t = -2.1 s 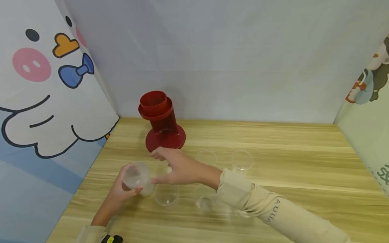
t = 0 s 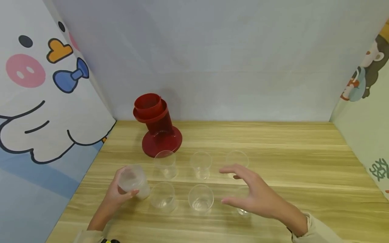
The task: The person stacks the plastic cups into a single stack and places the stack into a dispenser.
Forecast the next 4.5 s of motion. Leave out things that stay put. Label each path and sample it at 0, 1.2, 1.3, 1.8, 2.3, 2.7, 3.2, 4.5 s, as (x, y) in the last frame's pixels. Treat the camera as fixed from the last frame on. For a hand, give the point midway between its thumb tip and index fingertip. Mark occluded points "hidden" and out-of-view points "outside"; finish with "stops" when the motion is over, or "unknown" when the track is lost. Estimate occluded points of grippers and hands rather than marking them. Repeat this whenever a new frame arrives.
clear plastic cup: (244, 210) (244, 210) (244, 210) (242, 200) (240, 198) (238, 196) (232, 195) (196, 185)
right hand: (216, 182) (234, 190) (234, 190) (238, 195) (236, 194) (234, 193) (230, 193) (212, 183)

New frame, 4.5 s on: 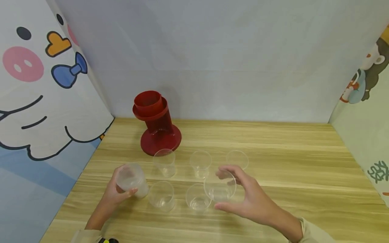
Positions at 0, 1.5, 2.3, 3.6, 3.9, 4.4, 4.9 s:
clear plastic cup: (219, 186) (193, 175) (169, 166) (137, 158) (129, 159) (126, 167) (131, 176)
right hand: (213, 182) (188, 172) (167, 164) (138, 154) (130, 155) (125, 160) (131, 167)

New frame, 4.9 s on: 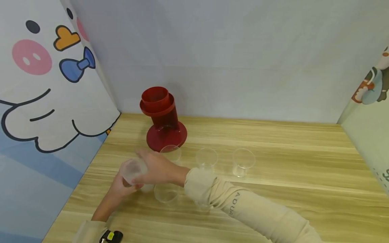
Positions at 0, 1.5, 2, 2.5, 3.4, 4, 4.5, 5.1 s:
right hand: (135, 162) (165, 163) (183, 162) (198, 162) (224, 158) (237, 153) (240, 152) (236, 157)

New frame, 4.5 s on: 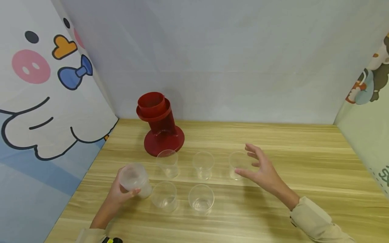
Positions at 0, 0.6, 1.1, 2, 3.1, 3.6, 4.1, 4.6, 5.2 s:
clear plastic cup: (239, 165) (238, 166) (239, 168) (237, 166) (226, 163) (215, 161) (205, 161) (191, 161) (180, 160)
right hand: (236, 155) (233, 160) (233, 163) (232, 161) (222, 158) (212, 157) (204, 158) (191, 156) (180, 157)

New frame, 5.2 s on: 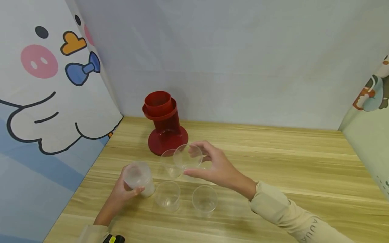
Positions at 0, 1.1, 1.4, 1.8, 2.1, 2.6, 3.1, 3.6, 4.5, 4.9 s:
clear plastic cup: (188, 159) (169, 156) (164, 155) (155, 154) (150, 153) (140, 152) (132, 156) (131, 163) (135, 175) (136, 175)
right hand: (186, 157) (168, 153) (163, 151) (154, 150) (150, 149) (141, 149) (132, 151) (131, 155) (135, 164) (137, 167)

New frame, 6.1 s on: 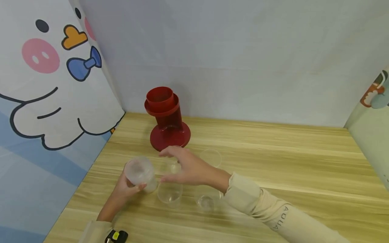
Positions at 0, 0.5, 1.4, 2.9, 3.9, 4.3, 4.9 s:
clear plastic cup: (207, 200) (207, 200) (207, 200) (211, 194) (210, 194) (209, 191) (208, 189)
right hand: (160, 165) (170, 168) (188, 179) (205, 188) (205, 188) (204, 187) (202, 184)

